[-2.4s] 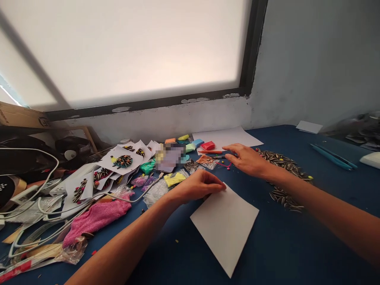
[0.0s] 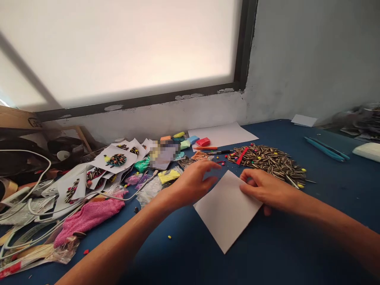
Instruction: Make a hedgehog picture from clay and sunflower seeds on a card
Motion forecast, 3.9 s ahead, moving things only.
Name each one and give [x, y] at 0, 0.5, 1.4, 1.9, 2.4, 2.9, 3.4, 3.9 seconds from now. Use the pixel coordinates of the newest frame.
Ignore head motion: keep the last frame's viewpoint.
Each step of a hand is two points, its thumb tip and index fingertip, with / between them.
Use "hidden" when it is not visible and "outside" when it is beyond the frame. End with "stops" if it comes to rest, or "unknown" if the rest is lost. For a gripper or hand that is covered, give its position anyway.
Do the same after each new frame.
white paper card: [228, 210] [239, 222] [241, 222] [244, 179] [255, 227] [256, 205] [246, 221] [246, 221]
left hand: [220, 181]/[226, 172] [253, 250]/[237, 190] [229, 230]/[224, 192] [216, 194]/[228, 199] [241, 240]/[243, 227] [232, 234]/[232, 227] [236, 237]/[228, 218] [232, 235]/[239, 209]
right hand: [234, 189]/[239, 191] [243, 184]/[256, 195] [239, 194]/[248, 201] [259, 158]/[246, 167] [236, 197]/[226, 198] [234, 211]/[211, 192] [255, 195]/[231, 183] [224, 156]/[223, 149]

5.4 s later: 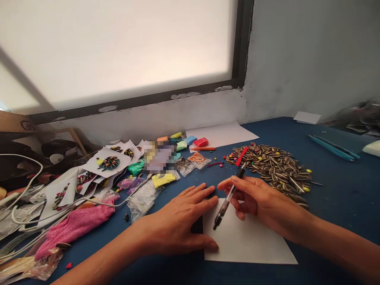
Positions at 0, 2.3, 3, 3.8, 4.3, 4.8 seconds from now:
black and clear ballpoint pen: [229, 197] [246, 184] [245, 186] [243, 193] [239, 191] [237, 192]
right hand: [228, 176]/[223, 189] [225, 184]/[230, 201] [222, 188]/[228, 205] [223, 195]/[228, 212] [220, 195]/[232, 215] [220, 197]/[231, 219]

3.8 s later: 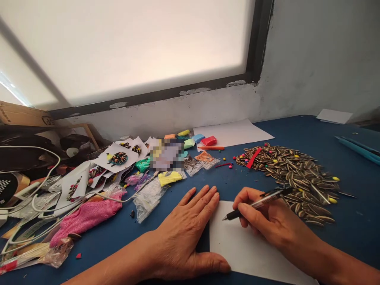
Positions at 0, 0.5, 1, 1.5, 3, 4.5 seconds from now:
right hand: [233, 201]/[238, 220] [230, 201]/[242, 223] [230, 203]/[241, 228] [232, 205]/[241, 227] [230, 212]/[234, 227] [231, 211]/[234, 227]

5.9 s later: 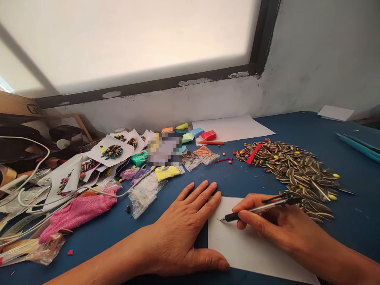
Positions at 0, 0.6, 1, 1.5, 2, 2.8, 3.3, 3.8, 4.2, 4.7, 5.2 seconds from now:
black and clear ballpoint pen: [261, 208] [266, 208] [269, 208] [271, 205] [272, 201] [283, 195] [297, 202] [328, 234] [329, 236] [264, 213] [261, 217]
right hand: [235, 211]/[235, 224] [239, 209]/[243, 228] [243, 207]/[251, 230] [245, 206]/[255, 231] [245, 202]/[256, 226] [257, 197]/[274, 218] [271, 206]/[286, 223] [280, 219]/[310, 243] [277, 223]/[283, 244] [235, 209]/[239, 230] [232, 213]/[232, 229]

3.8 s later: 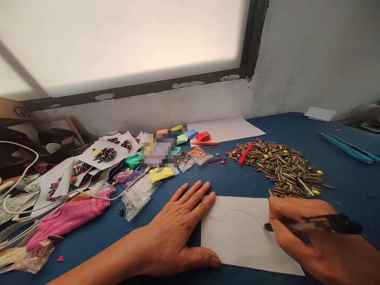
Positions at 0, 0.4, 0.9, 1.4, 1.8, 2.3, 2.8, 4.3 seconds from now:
black and clear ballpoint pen: [309, 226] [308, 227] [252, 209] [249, 213] [253, 214] [261, 213] [268, 202] [273, 205]
right hand: [268, 214]/[294, 235] [264, 218]/[269, 237] [225, 207]/[230, 226] [222, 211]/[223, 226] [228, 213]/[234, 232] [239, 219]/[253, 233] [253, 216]/[272, 220] [260, 216]/[281, 223]

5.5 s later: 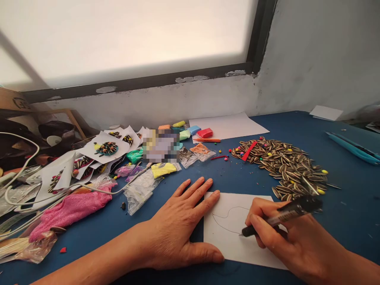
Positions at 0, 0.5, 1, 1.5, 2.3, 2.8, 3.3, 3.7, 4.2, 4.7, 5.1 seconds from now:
black and clear ballpoint pen: [279, 218] [281, 214] [276, 214] [279, 220] [294, 230] [297, 227] [292, 228] [290, 229] [288, 226] [288, 224] [287, 220]
right hand: [246, 211]/[261, 238] [247, 209]/[256, 232] [242, 207]/[248, 227] [244, 214]/[256, 235] [255, 220]/[264, 243] [255, 215]/[264, 240] [254, 218]/[263, 241] [255, 222]/[267, 248] [255, 218]/[269, 245] [256, 215]/[270, 243] [254, 212]/[266, 239]

